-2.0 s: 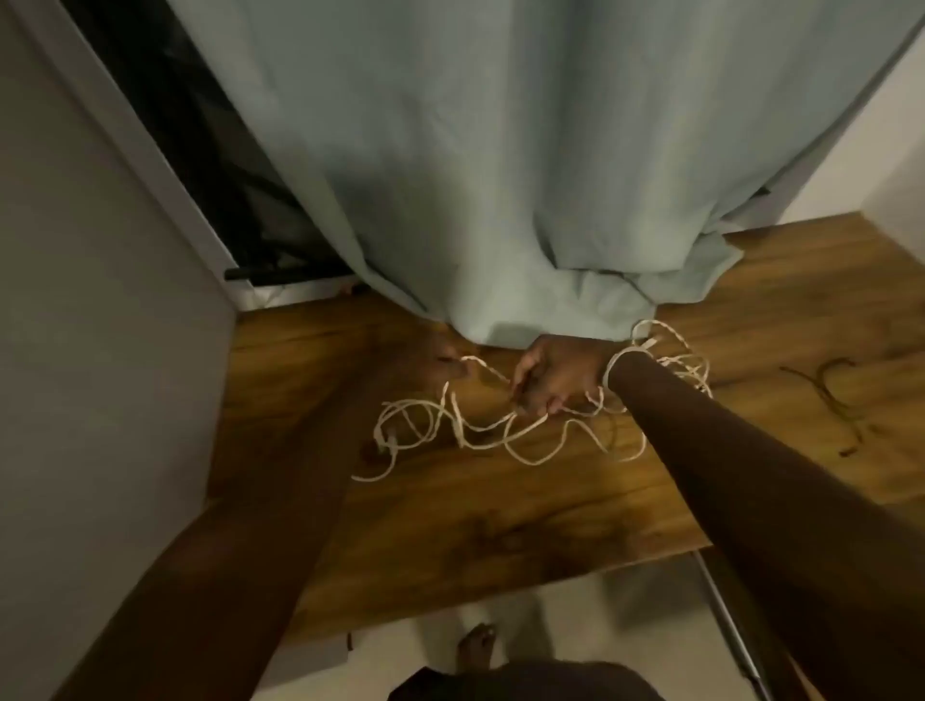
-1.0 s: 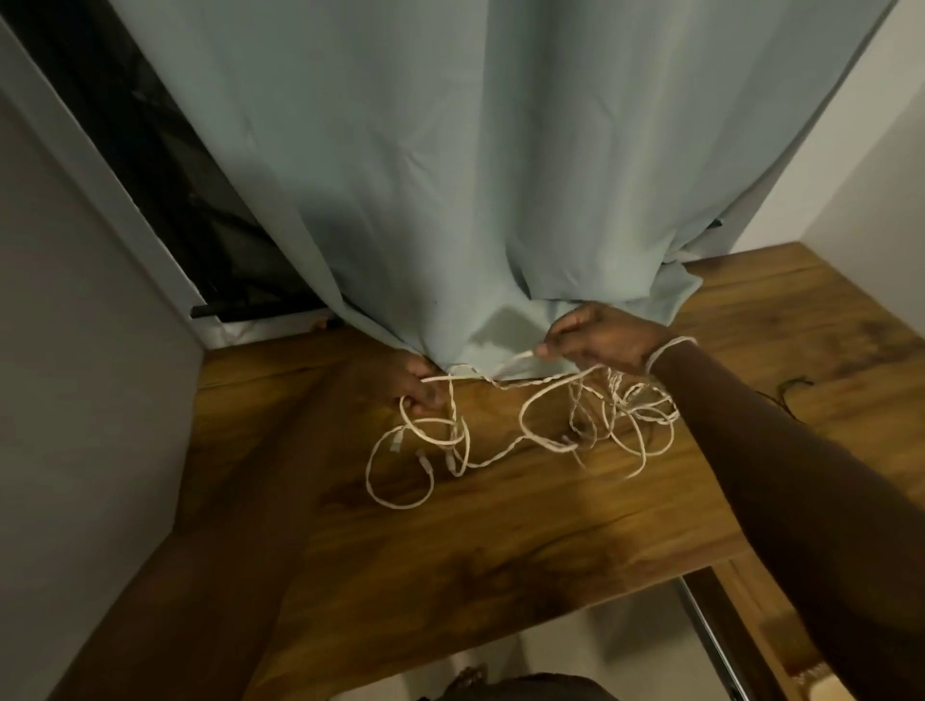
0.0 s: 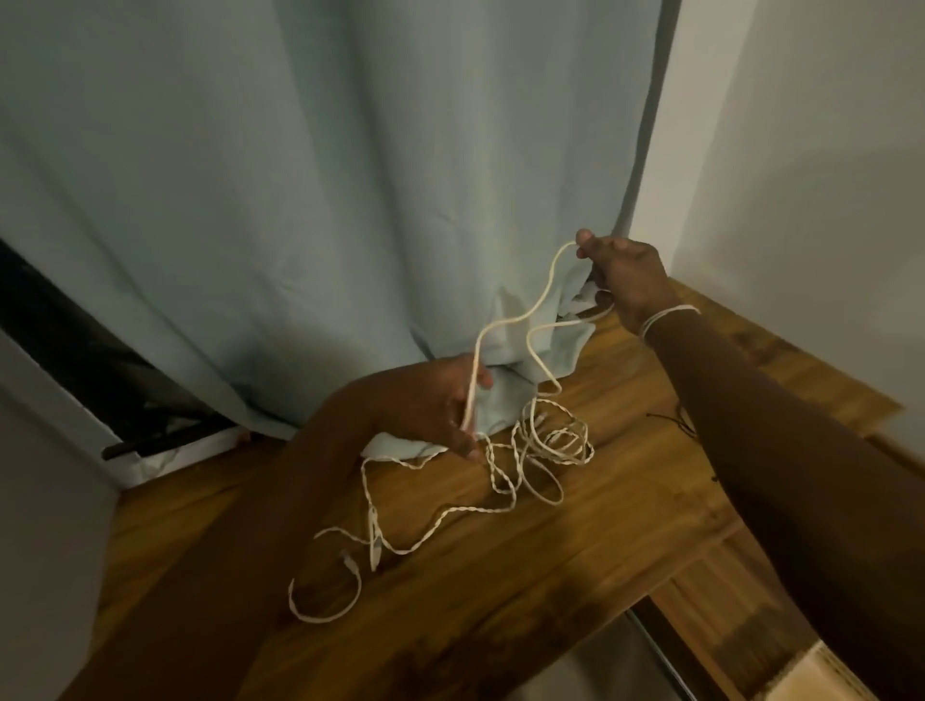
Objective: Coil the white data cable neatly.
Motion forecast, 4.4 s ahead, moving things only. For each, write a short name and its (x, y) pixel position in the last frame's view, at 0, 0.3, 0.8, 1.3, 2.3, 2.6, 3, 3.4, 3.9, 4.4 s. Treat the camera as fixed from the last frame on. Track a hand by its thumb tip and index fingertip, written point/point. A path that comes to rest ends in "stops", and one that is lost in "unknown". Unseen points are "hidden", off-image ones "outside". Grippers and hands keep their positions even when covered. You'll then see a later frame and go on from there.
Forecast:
smooth white data cable: (538, 330) (559, 375) (633, 367) (704, 360) (771, 355) (754, 338) (624, 310) (655, 311) (644, 241) (703, 209)
left hand: (478, 449)/(492, 393) (573, 336)/(586, 278) (614, 356)/(632, 324) (727, 298)/(696, 307) (642, 208)/(626, 243) (697, 212)/(661, 267) (644, 197)/(654, 222) (650, 242)/(642, 285) (688, 180)/(698, 215) (707, 156)/(715, 195)
right hand: (579, 230)/(576, 259) (562, 315)/(543, 303) (612, 201)/(585, 220) (712, 154)/(677, 179) (682, 259)/(671, 267) (698, 214)/(685, 223) (605, 323)/(620, 347) (675, 236)/(677, 227) (619, 314)/(627, 334) (734, 178)/(727, 172)

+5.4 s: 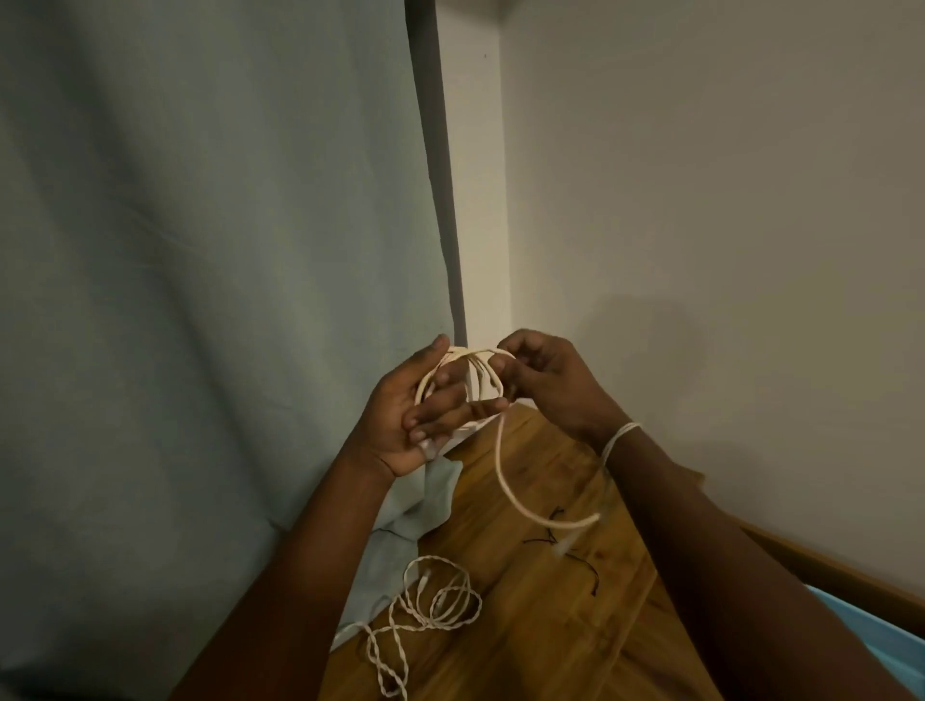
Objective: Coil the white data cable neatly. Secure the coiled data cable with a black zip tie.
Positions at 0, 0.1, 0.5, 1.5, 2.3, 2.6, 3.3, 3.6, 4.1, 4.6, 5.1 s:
smooth white data cable: (465, 387) (465, 378) (422, 375) (461, 418) (433, 378) (475, 434) (546, 423) (579, 430) (533, 472) (476, 496) (505, 490)
black zip tie: (581, 561) (581, 561) (581, 561) (581, 561) (581, 561) (581, 561) (581, 561) (581, 561) (581, 561) (554, 539) (538, 495)
left hand: (455, 343)/(452, 390) (448, 333)/(444, 377) (401, 317)/(427, 325) (464, 404)/(462, 437) (461, 368)/(466, 382) (486, 402)/(504, 436) (537, 392)/(559, 421) (583, 383)/(606, 416) (523, 443)/(527, 463) (468, 471)/(471, 487) (499, 465)/(500, 481)
right hand: (493, 354)/(489, 363) (488, 360)/(472, 379) (441, 499)/(421, 493) (522, 364)/(498, 400) (461, 448)/(445, 447) (488, 404)/(490, 414) (565, 370)/(557, 398) (593, 377)/(587, 407) (573, 469)/(571, 496) (571, 562)/(565, 563) (566, 492)/(551, 502)

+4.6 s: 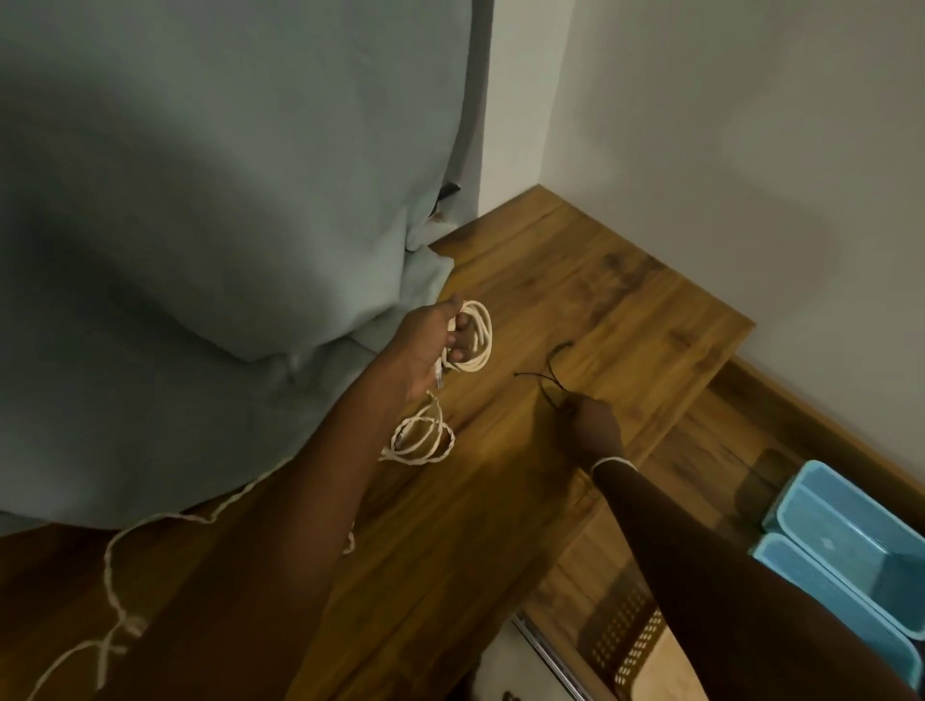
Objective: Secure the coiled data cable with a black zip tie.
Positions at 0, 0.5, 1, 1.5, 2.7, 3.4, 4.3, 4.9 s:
smooth white data cable: (467, 337) (511, 334) (643, 302) (876, 326) outside outside outside (893, 302)
black zip tie: (556, 384) (557, 347) (657, 319) hidden outside outside outside outside
left hand: (460, 297)/(461, 326) (508, 295)/(507, 322) (630, 262)/(661, 288) (861, 274)/(868, 327) outside outside outside (898, 144)/(920, 139)
right hand: (570, 413)/(561, 409) (598, 348)/(573, 357) (672, 341)/(665, 366) (838, 369)/(830, 388) outside outside outside outside

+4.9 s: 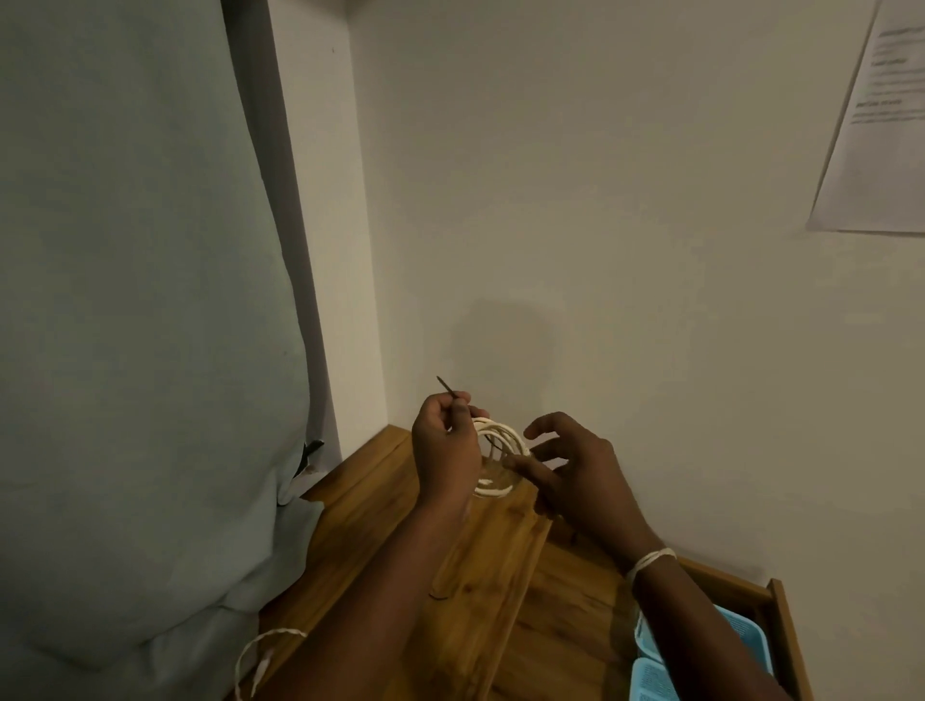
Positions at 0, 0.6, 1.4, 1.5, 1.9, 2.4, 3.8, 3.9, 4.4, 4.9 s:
smooth white data cable: (491, 457) (493, 481) (491, 489) (490, 490) (499, 482) (505, 477) (528, 468) (534, 471) (531, 476) (530, 485)
black zip tie: (488, 439) (518, 461) (512, 483) (512, 485) (517, 478) (523, 475) (549, 468) (552, 470) (550, 477) (563, 490)
left hand: (457, 399)/(467, 395) (485, 413)/(495, 402) (494, 415)/(494, 401) (494, 415)/(493, 401) (506, 414)/(502, 403) (512, 406)/(508, 395) (542, 410)/(538, 397) (545, 413)/(542, 401) (549, 419)/(547, 405) (559, 418)/(560, 399)
right hand: (510, 461)/(524, 439) (543, 412)/(537, 388) (517, 402)/(508, 404) (517, 403)/(507, 405) (516, 402)/(507, 405) (530, 400)/(517, 406) (551, 409)/(539, 411) (551, 413)/(541, 413) (563, 420)/(555, 418) (565, 407)/(555, 419)

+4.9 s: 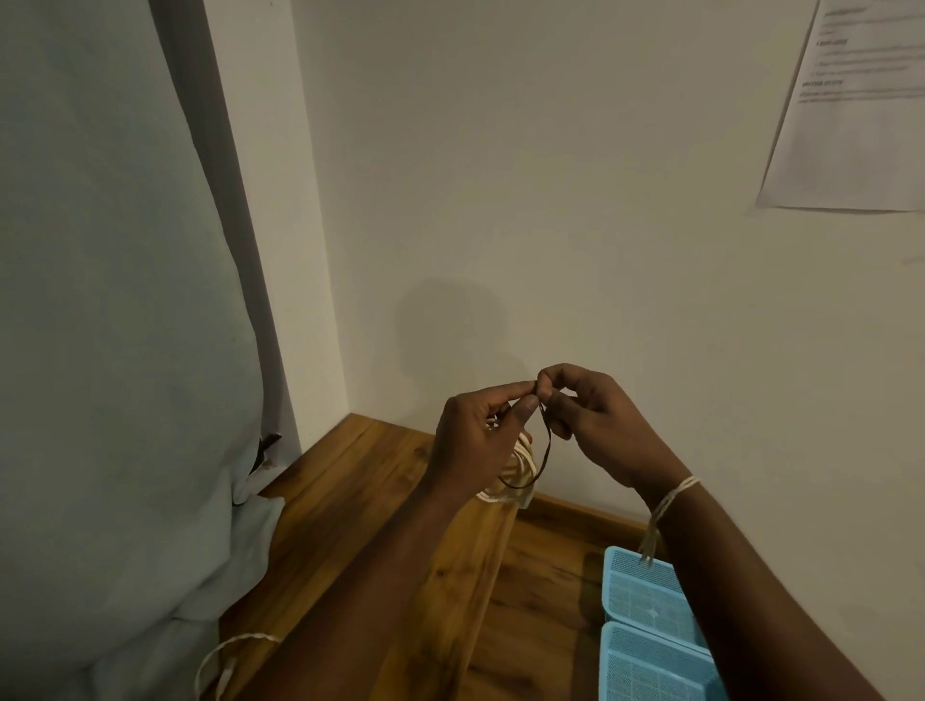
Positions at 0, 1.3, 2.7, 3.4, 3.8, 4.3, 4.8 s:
smooth white data cable: (507, 467) (478, 480) (488, 480) (490, 488) (493, 472) (487, 456) (512, 485)
black zip tie: (541, 470) (546, 421) (505, 440) (513, 440) (500, 444) (490, 431) (519, 461)
left hand: (535, 398)/(534, 378) (499, 443)/(494, 443) (485, 430)/(486, 428) (507, 442)/(512, 445) (484, 429)/(505, 428) (489, 440)/(503, 414) (513, 454)/(530, 443)
right hand: (540, 385)/(530, 399) (634, 358)/(628, 379) (517, 442)/(504, 443) (524, 431)/(514, 432) (503, 450)/(495, 438) (515, 439)/(511, 441) (520, 450)/(502, 459)

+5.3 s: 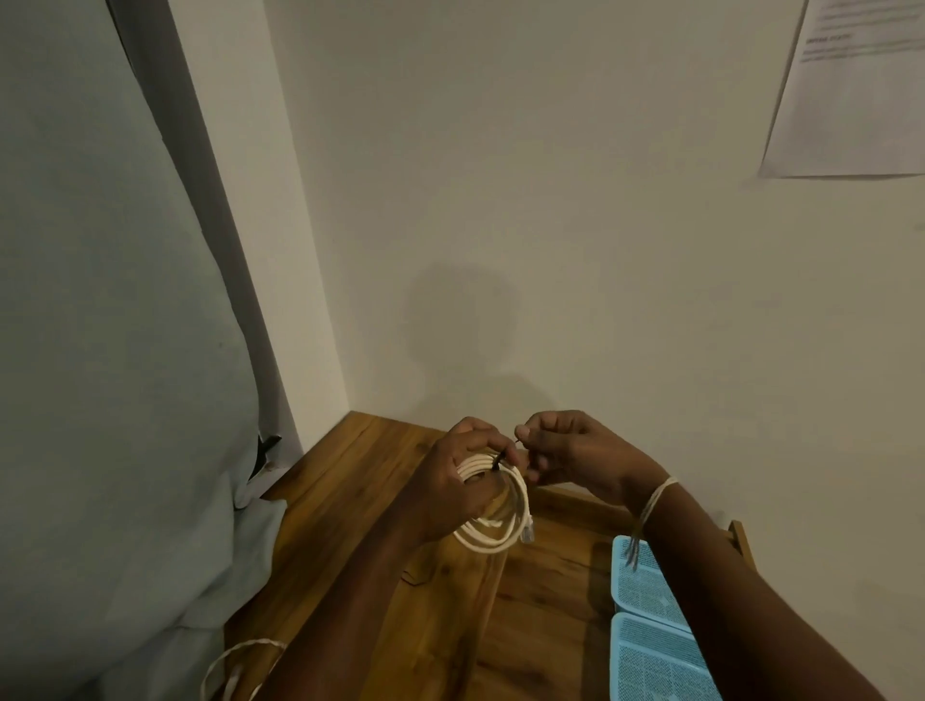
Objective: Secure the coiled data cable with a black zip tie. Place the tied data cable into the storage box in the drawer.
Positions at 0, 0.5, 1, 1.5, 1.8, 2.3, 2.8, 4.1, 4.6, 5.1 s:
smooth white data cable: (490, 503) (490, 485) (481, 479) (484, 478) (490, 475) (500, 466) (515, 439) (625, 477) outside outside
black zip tie: (504, 454) (511, 440) (504, 427) (506, 430) (507, 430) (508, 425) (520, 396) (649, 454) outside outside
left hand: (510, 472)/(520, 459) (503, 449)/(510, 431) (490, 442)/(500, 423) (494, 442)/(504, 415) (503, 442)/(510, 413) (495, 418)/(491, 411) (508, 385)/(505, 380) (588, 495)/(587, 485) outside outside
right hand: (518, 432)/(521, 453) (540, 429)/(553, 437) (533, 431)/(521, 423) (530, 436)/(522, 432) (515, 440)/(510, 427) (525, 424)/(512, 420) (526, 401)/(521, 376) (650, 456)/(649, 446) outside outside

